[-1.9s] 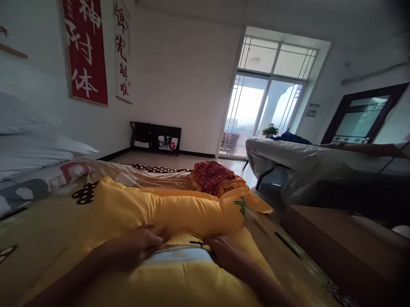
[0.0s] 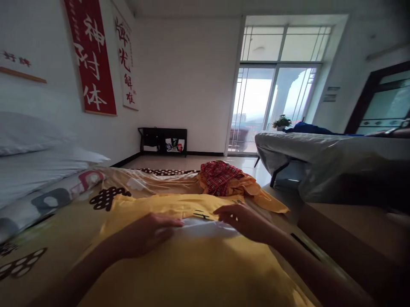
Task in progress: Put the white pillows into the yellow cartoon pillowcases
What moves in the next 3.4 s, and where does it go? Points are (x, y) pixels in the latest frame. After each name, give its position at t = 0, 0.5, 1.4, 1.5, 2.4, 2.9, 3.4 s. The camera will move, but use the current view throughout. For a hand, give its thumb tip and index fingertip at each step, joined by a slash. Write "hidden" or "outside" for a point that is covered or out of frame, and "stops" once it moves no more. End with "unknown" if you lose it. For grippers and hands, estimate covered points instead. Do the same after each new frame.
white pillow in yellow cartoon pillowcase: (184, 252) (183, 251) (184, 261) (184, 260) (183, 260) (173, 258) (156, 256)
left hand: (169, 226)/(178, 222) (156, 244)/(150, 257) (147, 243)/(140, 253) (144, 239)/(140, 247) (151, 233)/(155, 209) (128, 224)/(135, 212) (106, 231)/(117, 225)
right hand: (219, 218)/(214, 220) (222, 237)/(227, 247) (224, 237)/(230, 243) (226, 234)/(233, 239) (223, 236)/(222, 208) (225, 220)/(210, 209) (148, 244)/(146, 239)

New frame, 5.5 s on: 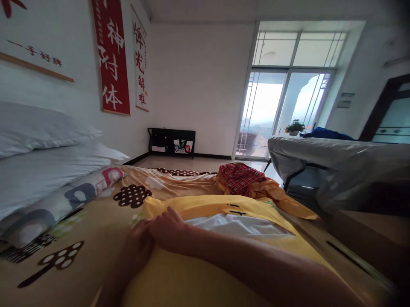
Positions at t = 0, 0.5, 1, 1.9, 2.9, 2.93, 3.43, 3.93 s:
white pillow in yellow cartoon pillowcase: (215, 254) (207, 259) (201, 259) (231, 295) outside outside outside (243, 277)
left hand: (155, 232)/(161, 226) (155, 228)/(154, 233) (154, 228)/(153, 233) (149, 243)/(153, 242) (201, 242)/(204, 246) (200, 242)/(203, 245) (193, 240)/(196, 239) unknown

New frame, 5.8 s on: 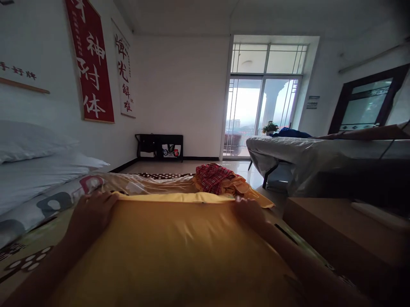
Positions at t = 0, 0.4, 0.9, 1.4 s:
white pillow in yellow cartoon pillowcase: (176, 249) (180, 248) (180, 242) (179, 240)
left hand: (110, 204)/(115, 199) (125, 223)/(136, 220) (119, 211)/(125, 214) (149, 193)/(153, 189)
right hand: (239, 206)/(238, 207) (235, 221)/(235, 228) (240, 213)/(240, 218) (221, 195)/(220, 188)

